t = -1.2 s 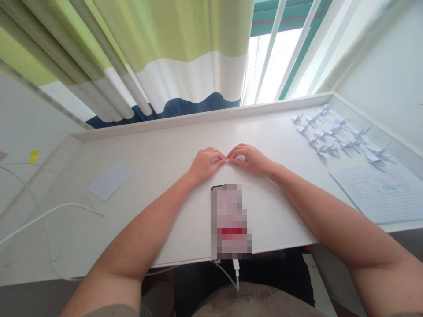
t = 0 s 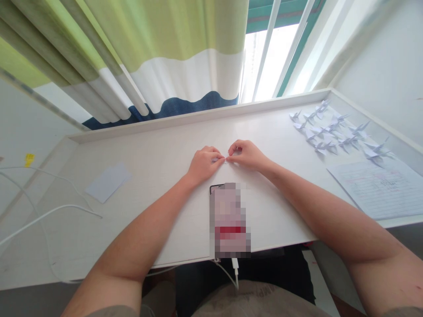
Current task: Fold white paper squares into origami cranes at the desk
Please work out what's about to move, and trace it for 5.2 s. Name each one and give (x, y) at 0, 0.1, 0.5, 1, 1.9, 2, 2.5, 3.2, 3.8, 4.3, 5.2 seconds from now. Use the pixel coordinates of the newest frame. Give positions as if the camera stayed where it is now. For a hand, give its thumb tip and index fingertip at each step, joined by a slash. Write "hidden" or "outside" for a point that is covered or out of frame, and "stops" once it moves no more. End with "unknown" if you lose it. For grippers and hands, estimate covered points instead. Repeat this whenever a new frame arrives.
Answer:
partly folded white paper crane: (225, 159) (225, 159) (226, 158) (226, 159) (225, 151) (225, 151) (225, 154) (225, 154) (223, 152) (222, 154) (224, 158)
left hand: (223, 159)/(225, 162) (223, 159)/(225, 162) (223, 159)/(225, 160) (223, 160)/(223, 159) (231, 153)/(220, 153) (231, 154)/(221, 151) (231, 156)/(222, 153) (228, 151)/(222, 153) (229, 151)/(220, 153) (220, 154)/(222, 148) (223, 159)/(225, 162)
right hand: (228, 159)/(231, 157) (228, 159)/(230, 157) (231, 158)/(228, 155) (230, 158)/(228, 158) (226, 150)/(225, 148) (225, 151)/(225, 152) (228, 149)/(231, 158) (229, 147)/(231, 158) (223, 150)/(227, 156) (227, 152)/(225, 158) (227, 159)/(225, 162)

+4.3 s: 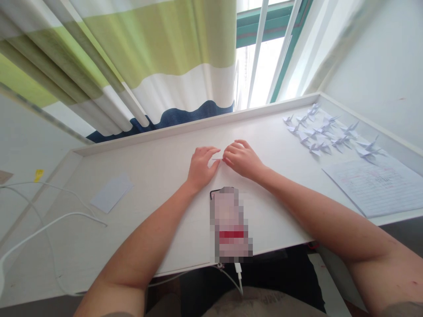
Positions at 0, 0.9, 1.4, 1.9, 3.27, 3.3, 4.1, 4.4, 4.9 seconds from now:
left hand: (218, 160)/(220, 154) (222, 164)/(224, 167) (221, 164)/(222, 166) (221, 164)/(221, 168) (221, 166)/(219, 162) (221, 166)/(219, 163) (218, 167)/(222, 169) (223, 170)/(224, 170) (222, 168)/(223, 169)
right hand: (225, 158)/(224, 163) (225, 164)/(224, 168) (226, 162)/(226, 165) (227, 163)/(228, 167) (235, 162)/(227, 164) (235, 162)/(228, 164) (225, 171)/(223, 174) (224, 170)/(222, 173) (224, 166)/(224, 170)

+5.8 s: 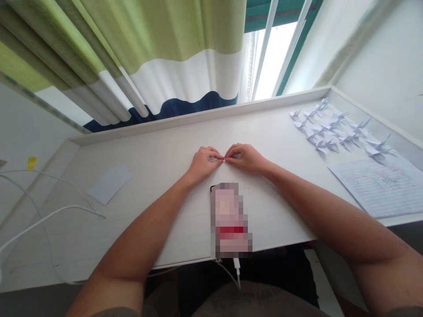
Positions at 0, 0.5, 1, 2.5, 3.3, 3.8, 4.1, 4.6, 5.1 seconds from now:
partly folded white paper crane: (223, 159) (223, 159) (224, 159) (227, 151) (229, 150) (227, 149) (228, 148) (229, 146) (225, 144)
left hand: (222, 160)/(225, 161) (221, 160)/(224, 160) (224, 162)/(224, 162) (233, 158)/(227, 154) (233, 150)/(233, 153) (232, 147)/(229, 152) (233, 147)/(229, 152) (236, 152)/(232, 149) (232, 151)/(228, 147)
right hand: (227, 159)/(226, 164) (228, 159)/(226, 163) (227, 159)/(227, 164) (227, 148)/(227, 142) (229, 146)/(231, 147) (226, 152)/(228, 145) (227, 151)/(229, 145) (229, 147)/(230, 143) (229, 149)/(229, 144)

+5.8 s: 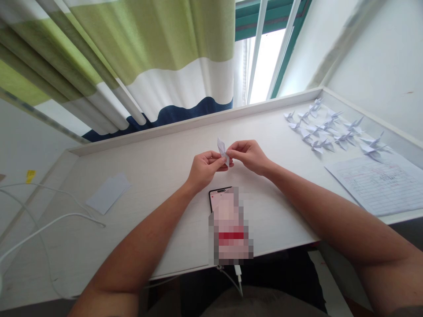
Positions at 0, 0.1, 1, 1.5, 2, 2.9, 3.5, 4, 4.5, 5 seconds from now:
left hand: (232, 156)/(226, 161) (231, 154)/(227, 161) (231, 158)/(228, 165) (226, 155)/(227, 154) (228, 157)/(224, 154) (223, 155)/(222, 155) (223, 154)/(223, 155) (223, 153)/(218, 153) stops
right hand: (224, 154)/(227, 157) (224, 154)/(228, 158) (227, 160)/(234, 166) (222, 155)/(227, 155) (223, 152)/(226, 154) (220, 152)/(221, 154) (220, 152)/(221, 153) (218, 153)/(225, 151) (217, 154)/(222, 154) (218, 154)/(225, 150)

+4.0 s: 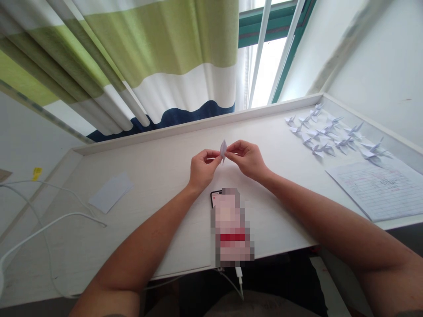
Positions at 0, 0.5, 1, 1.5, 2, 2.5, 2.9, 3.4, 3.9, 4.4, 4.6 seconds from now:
left hand: (225, 155)/(220, 155) (224, 156)/(221, 155) (226, 154)/(219, 153) (227, 155)/(222, 153) (230, 155)/(225, 162) (228, 154)/(224, 159) (227, 153)/(222, 161) (229, 158)/(226, 161) (223, 153)/(223, 157) (228, 156)/(227, 157) (228, 156)/(227, 158)
right hand: (221, 154)/(227, 153) (220, 156)/(224, 156) (221, 156)/(227, 152) (222, 154)/(227, 150) (223, 156)/(221, 152) (226, 158)/(216, 149) (223, 160)/(215, 152) (222, 158)/(223, 158) (225, 161)/(220, 162) (224, 156)/(225, 154) (222, 158)/(224, 157)

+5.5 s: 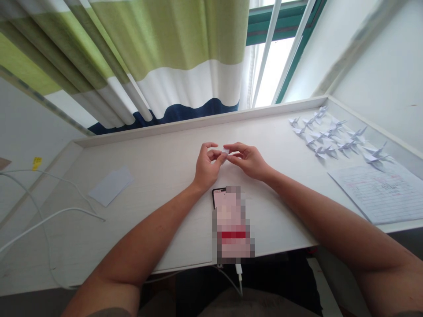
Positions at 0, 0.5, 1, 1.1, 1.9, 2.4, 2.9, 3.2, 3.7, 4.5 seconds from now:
left hand: (229, 154)/(222, 149) (226, 151)/(222, 150) (226, 152)/(225, 148) (227, 153)/(227, 148) (229, 152)/(225, 154) (231, 152)/(229, 157) (228, 151)/(228, 152) (229, 152)/(225, 154) (228, 151)/(226, 154) (227, 153)/(220, 150)
right hand: (225, 157)/(220, 150) (225, 156)/(220, 147) (223, 155)/(224, 156) (224, 155)/(224, 157) (225, 153)/(226, 157) (227, 152)/(232, 159) (226, 150)/(232, 153) (226, 151)/(229, 152) (226, 153)/(226, 150) (227, 153)/(229, 152)

